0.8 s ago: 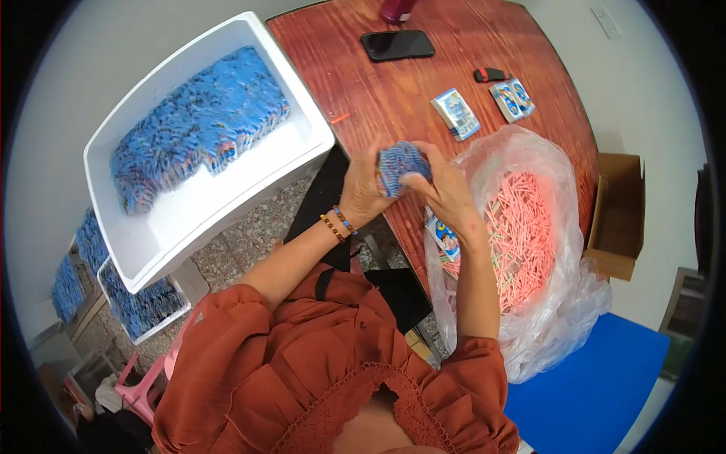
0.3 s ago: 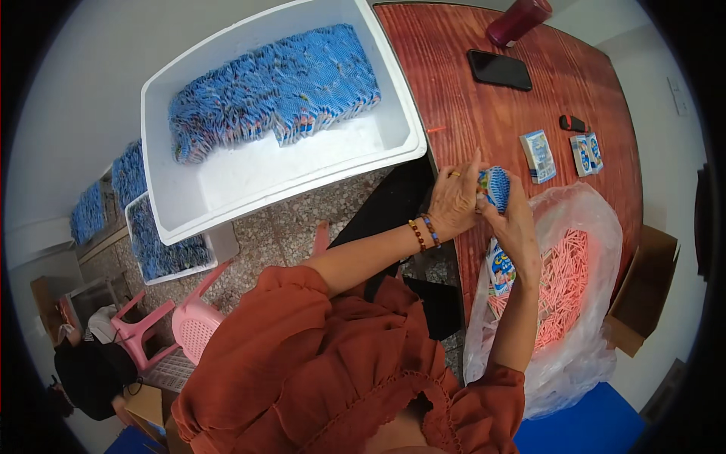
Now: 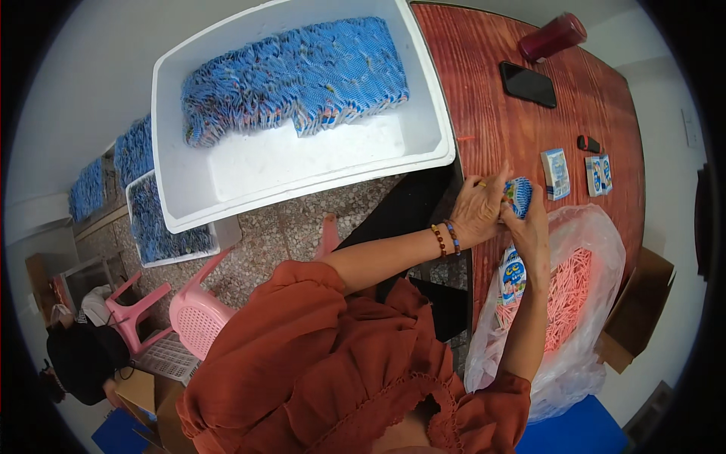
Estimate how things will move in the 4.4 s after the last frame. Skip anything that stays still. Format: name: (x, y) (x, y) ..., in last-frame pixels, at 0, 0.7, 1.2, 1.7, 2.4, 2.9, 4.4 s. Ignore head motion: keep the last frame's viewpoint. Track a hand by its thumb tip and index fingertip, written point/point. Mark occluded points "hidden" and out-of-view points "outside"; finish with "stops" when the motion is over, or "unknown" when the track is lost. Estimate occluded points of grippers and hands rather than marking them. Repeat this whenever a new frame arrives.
stack of blue candy packets: (517, 197) (379, 98) (281, 127) (285, 131) (279, 124) (285, 122) hidden
left hand: (508, 220)/(503, 160) (380, 141)/(366, 85) (288, 153)/(268, 140) (294, 150)/(277, 141) (286, 141)/(273, 140) (288, 138)/(273, 142) (287, 132)/(274, 126)
right hand: (508, 203)/(521, 187) (373, 109)/(391, 86) (277, 130)/(298, 109) (288, 125)/(301, 104) (306, 139)/(287, 135) (317, 143)/(295, 139) (515, 284)/(523, 285)

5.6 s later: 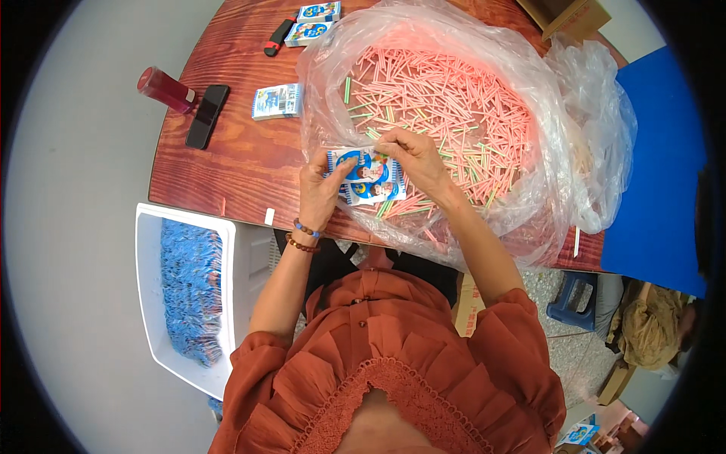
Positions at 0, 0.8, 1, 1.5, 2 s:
left hand: (349, 161)/(345, 152) (343, 160)/(352, 162) (334, 158)/(348, 162) (337, 156)/(354, 160) (328, 159)/(346, 167)
right hand: (380, 151)/(378, 155) (383, 162)/(377, 166) (404, 154)/(398, 149) (386, 182)/(384, 162) (391, 155)/(381, 146)

